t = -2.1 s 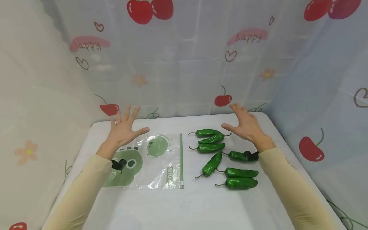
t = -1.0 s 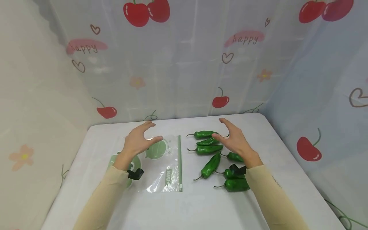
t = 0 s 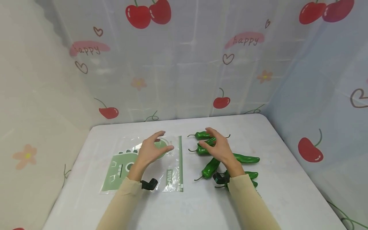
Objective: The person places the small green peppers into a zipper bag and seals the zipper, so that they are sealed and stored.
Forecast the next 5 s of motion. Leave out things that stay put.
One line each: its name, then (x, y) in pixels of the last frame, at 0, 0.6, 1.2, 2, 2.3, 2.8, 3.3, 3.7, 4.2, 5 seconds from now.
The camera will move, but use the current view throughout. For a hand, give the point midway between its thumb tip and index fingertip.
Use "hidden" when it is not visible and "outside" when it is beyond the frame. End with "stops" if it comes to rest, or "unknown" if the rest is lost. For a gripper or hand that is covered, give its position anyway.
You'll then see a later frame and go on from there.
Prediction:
left hand: (171, 139) (178, 147) (182, 153) (183, 157) (182, 158) (183, 159) (180, 160) (178, 157) (175, 157) (172, 157)
right hand: (204, 136) (196, 145) (190, 153) (186, 155) (185, 156) (183, 156) (183, 156) (182, 156) (181, 155) (180, 153)

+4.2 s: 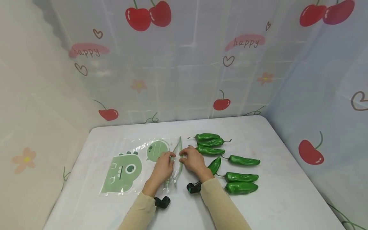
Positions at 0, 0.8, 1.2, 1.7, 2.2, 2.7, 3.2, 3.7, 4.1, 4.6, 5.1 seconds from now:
clear zipper bag with green dinosaur print: (143, 165) (142, 168) (141, 169) (142, 169) (143, 171) (143, 172) (144, 173) (144, 173) (144, 172) stops
left hand: (176, 159) (172, 159) (171, 158) (172, 158) (173, 160) (170, 160) (169, 157) (170, 157) (169, 158) (166, 158) (165, 157)

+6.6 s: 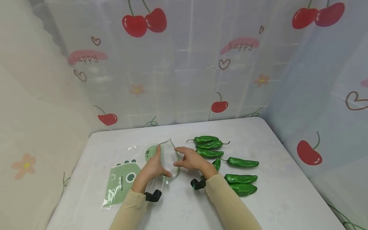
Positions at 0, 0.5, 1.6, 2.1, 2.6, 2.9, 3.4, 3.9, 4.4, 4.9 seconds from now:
right hand: (175, 156) (180, 155) (210, 152) (220, 153) (235, 153) (242, 153) (246, 159) (246, 163) stops

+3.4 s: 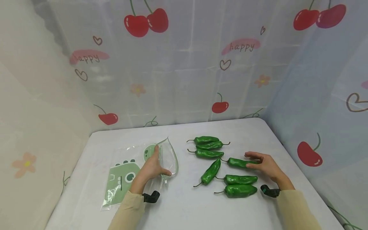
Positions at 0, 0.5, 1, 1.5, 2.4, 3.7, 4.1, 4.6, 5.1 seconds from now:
small green pepper: (243, 163) (243, 163) (243, 163) (244, 163) (241, 158) (225, 158) (221, 157) (213, 155) (207, 154)
right hand: (246, 160) (246, 164) (246, 165) (246, 166) (244, 160) (227, 159) (224, 158) (216, 156) (210, 155)

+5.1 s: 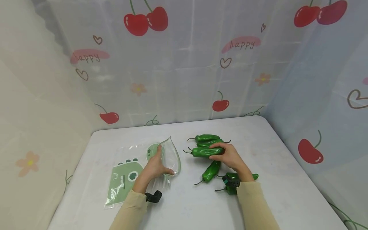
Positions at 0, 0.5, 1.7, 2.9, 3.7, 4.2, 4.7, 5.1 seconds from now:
small green pepper: (208, 152) (200, 153) (187, 153) (180, 152) (179, 151) (176, 150) stops
right hand: (211, 153) (203, 154) (190, 154) (183, 153) (184, 151) (181, 146) stops

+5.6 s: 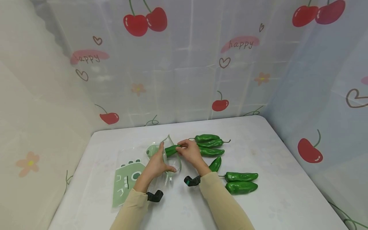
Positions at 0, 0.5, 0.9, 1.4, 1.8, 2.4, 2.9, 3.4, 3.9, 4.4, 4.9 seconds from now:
small green pepper: (170, 151) (169, 152) (168, 152) (165, 152) stops
right hand: (178, 146) (178, 148) (177, 148) (176, 149) (175, 150) (176, 150) (179, 150) (189, 152) (195, 155) (203, 161) (211, 162)

